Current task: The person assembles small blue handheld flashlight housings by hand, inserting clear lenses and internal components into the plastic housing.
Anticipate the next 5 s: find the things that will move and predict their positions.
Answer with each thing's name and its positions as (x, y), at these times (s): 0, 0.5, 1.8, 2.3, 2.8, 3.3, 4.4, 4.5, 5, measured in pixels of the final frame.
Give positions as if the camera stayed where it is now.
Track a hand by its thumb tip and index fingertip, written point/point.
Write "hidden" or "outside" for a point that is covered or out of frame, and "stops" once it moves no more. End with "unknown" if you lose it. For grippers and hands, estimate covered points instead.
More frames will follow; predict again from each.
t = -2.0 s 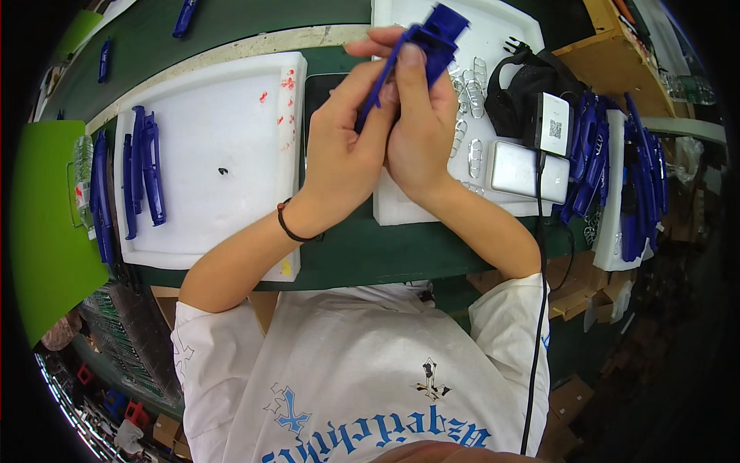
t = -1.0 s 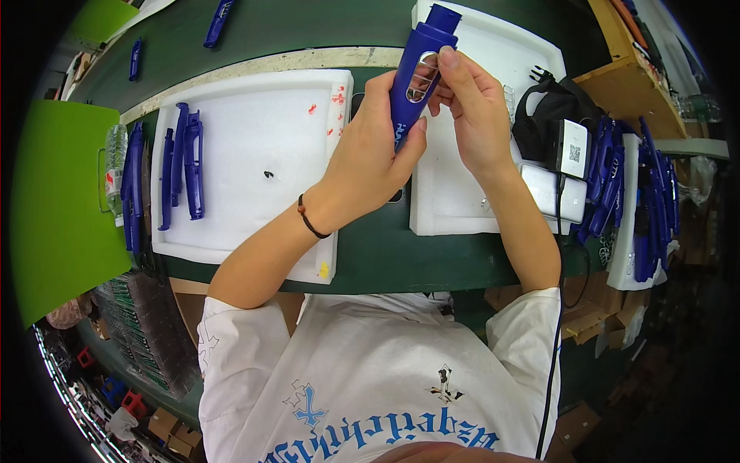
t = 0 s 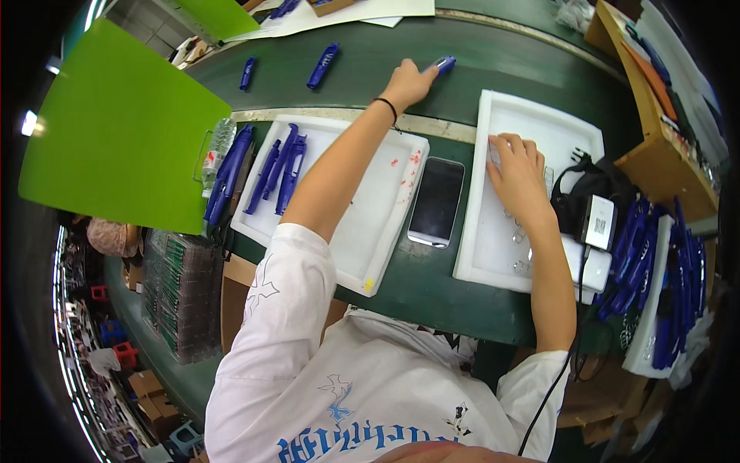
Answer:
blue plastic housing: (439, 67) (302, 65) stops
blue plastic housing: (291, 174) (290, 158) (454, 151) (454, 153) (453, 144) (470, 160) (467, 165) stops
clear oval lens: (444, 63) (396, 59) (396, 59) (396, 59) (396, 59) (396, 59) hidden hidden hidden
clear oval lens: hidden (496, 133) (463, 144) (452, 149) (449, 140) hidden (468, 154) (464, 154) (463, 149)
left hand: (432, 68)/(411, 58) (301, 173)/(290, 163) (439, 171)/(460, 143) (443, 180)/(465, 153) (450, 159)/(458, 158) (467, 181)/(474, 168) (472, 164)/(483, 171) (471, 165)/(481, 168) (468, 163)/(481, 160)
right hand: (492, 162)/(496, 140) (501, 141)/(502, 130) (477, 146)/(483, 141) (469, 154)/(469, 145) (462, 158)/(465, 139) (475, 149)/(456, 143) (490, 146)/(460, 136) (483, 150)/(458, 134) (478, 146)/(461, 149)

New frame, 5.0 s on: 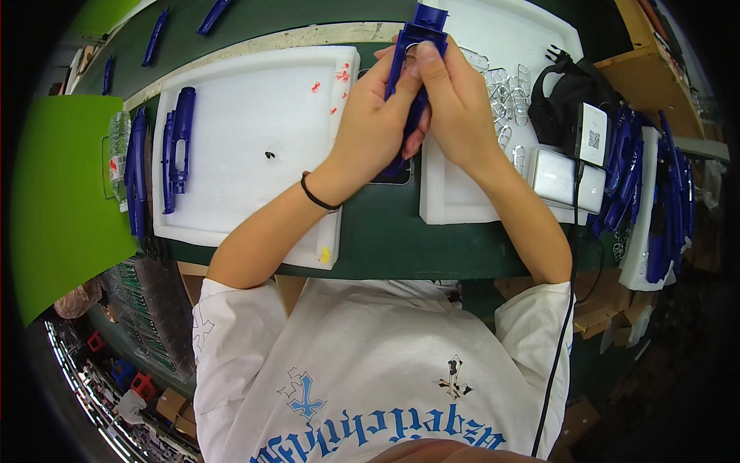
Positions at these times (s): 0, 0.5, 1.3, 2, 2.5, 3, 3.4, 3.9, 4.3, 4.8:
blue plastic housing: (412, 72) (420, 71) (422, 65) (427, 61) (408, 37) outside outside stops
blue plastic housing: (183, 139) (183, 139) (183, 139) (183, 139) (183, 139) (183, 139) (180, 137) (194, 144) (274, 7) (411, 65)
clear oval lens: (412, 53) (415, 54) (419, 55) (432, 58) (413, 26) outside outside stops
clear oval lens: hidden hidden hidden hidden hidden (470, 62) (464, 38) (419, 55) (410, 62) (401, 60)
left hand: (418, 71)/(434, 66) (418, 80)/(423, 64) (417, 80)/(425, 68) (425, 112)/(403, 43) (411, 85)/(386, 37) outside (192, 112)/(179, 107) (205, 100)/(201, 101) (238, 20)/outside (403, 118)/(410, 59)
right hand: (430, 47)/(402, 55) (425, 49)/(408, 52) (421, 51)/(410, 37) (455, 31)/(428, 47) (479, 12)/(443, 9) (469, 65)/(476, 54) (448, 39)/(463, 37) (433, 50)/(439, 43) (434, 60)/(430, 49) (430, 57)/(420, 45)

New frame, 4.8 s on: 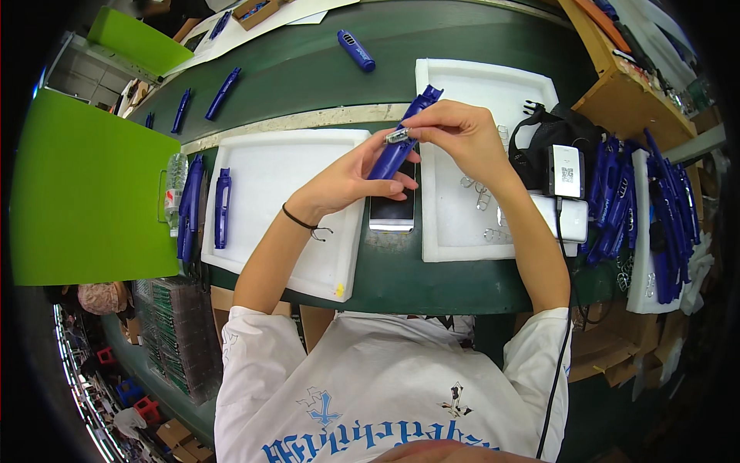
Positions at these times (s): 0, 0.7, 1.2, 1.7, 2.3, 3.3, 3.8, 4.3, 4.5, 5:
blue plastic housing: (401, 139) (388, 147) (385, 146) (388, 148) (387, 143) (412, 144) (394, 150) (382, 154) (393, 145) (392, 147)
clear oval lens: (398, 135) (391, 146) (388, 144) (389, 150) (391, 133) (398, 139) (402, 143) (409, 148) stops
left hand: (400, 178)/(407, 133) (403, 169)/(397, 130) (411, 173)/(408, 136) (404, 175)/(404, 141) (393, 149)/(401, 141) (407, 160)/(411, 131) (408, 150)/(420, 157) (389, 140)/(437, 176) (385, 141)/(438, 174) (383, 140)/(430, 184)
right hand: (418, 131)/(410, 123) (409, 140)/(405, 131) (416, 141)/(408, 132) (409, 146)/(403, 137) (405, 141)/(395, 117) (410, 133)/(402, 124) (421, 127)/(388, 123) (423, 121)/(414, 119) (423, 116)/(421, 107) (426, 117)/(412, 133)

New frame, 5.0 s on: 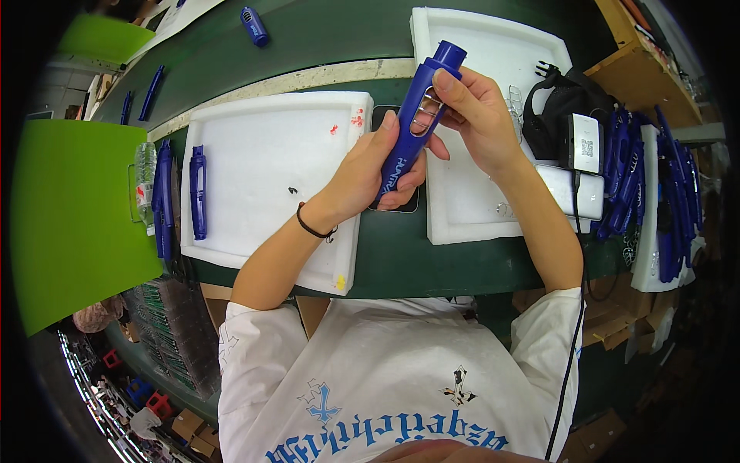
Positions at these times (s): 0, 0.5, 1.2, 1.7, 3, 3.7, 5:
blue plastic housing: (416, 122) (346, 66) (240, 36) stops
blue plastic housing: (198, 192) (198, 192) (197, 200) (219, 179) (405, 115) (395, 110) (420, 113)
clear oval lens: (425, 111) (343, 63) (244, 26) stops
clear oval lens: hidden hidden (472, 100) (401, 103) (411, 98) (392, 92) (424, 93)
left hand: (383, 104)/(440, 155) (340, 78)/(359, 68) (213, 163)/(200, 154) (247, 165)/(222, 150) (407, 130)/(412, 95) (395, 111)/(407, 100) (419, 111)/(433, 127)
right hand: (439, 75)/(419, 94) (481, 62)/(490, 68) (489, 92)/(493, 82) (409, 114)/(412, 113) (424, 89)/(413, 69) (414, 101)/(411, 81) (439, 92)/(397, 73)

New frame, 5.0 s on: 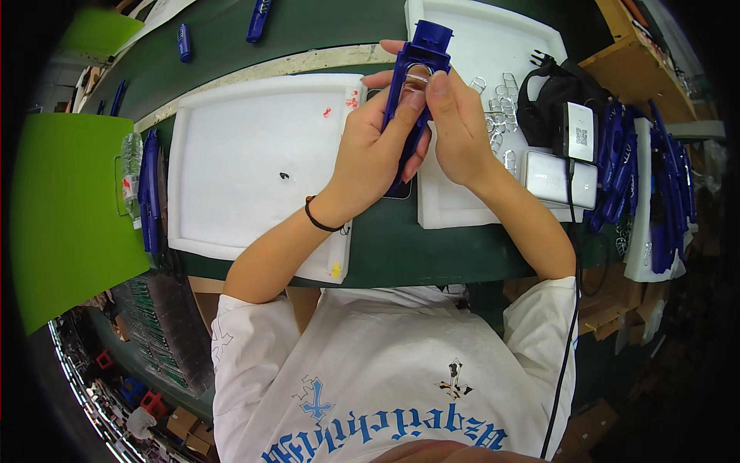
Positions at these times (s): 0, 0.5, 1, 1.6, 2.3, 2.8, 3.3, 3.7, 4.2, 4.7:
blue plastic housing: (414, 95) (416, 82) (422, 94) (344, 18) (295, 3) stops
bunch of blue plastic housings: hidden hidden hidden hidden hidden (261, 269) (261, 283) (262, 296) (263, 311) (158, 215)
clear oval lens: (416, 79) (419, 84) (426, 94) outside outside stops
left hand: (413, 93)/(427, 109) (421, 118)/(408, 70) (433, 141)/(414, 96) (366, 22)/(370, 29) (183, 288)/(181, 282) (267, 270)/(254, 277) (288, 239)/(275, 243) (266, 247)/(263, 241) (239, 314)/(242, 308) (139, 181)/(151, 172)
right hand: (435, 72)/(391, 55) (418, 54)/(410, 50) (430, 50)/(419, 77) (454, 33)/(460, 22) (455, 72)/(458, 53) (477, 46)/(483, 36) (477, 51)/(484, 47) (468, 53)/(472, 48) (457, 61)/(465, 54) (475, 94)/(478, 75)

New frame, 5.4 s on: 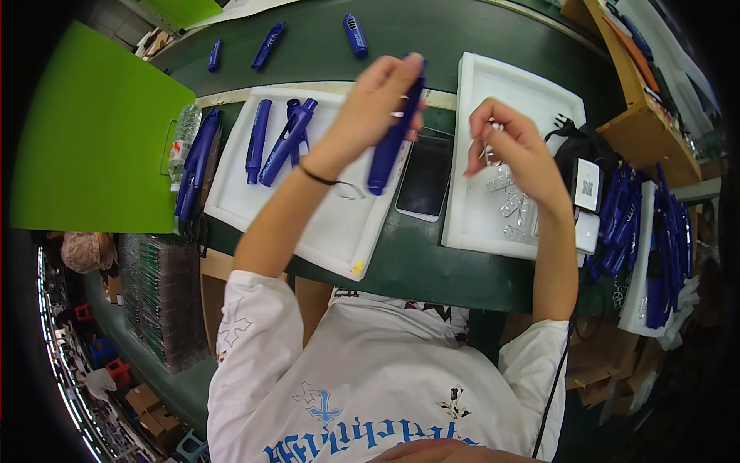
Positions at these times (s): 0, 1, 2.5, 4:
blue plastic housing: (395, 125) (418, 153) (453, 129) (460, 126)
clear oval lens: (490, 148) (483, 140) (455, 128) (465, 115)
left hand: (404, 54)/(410, 79) (440, 127)/(441, 116) (450, 143)/(459, 142) (462, 130)/(469, 138)
right hand: (481, 134)/(470, 134) (495, 106)/(487, 125) (475, 137)/(470, 125) (481, 114)/(447, 107)

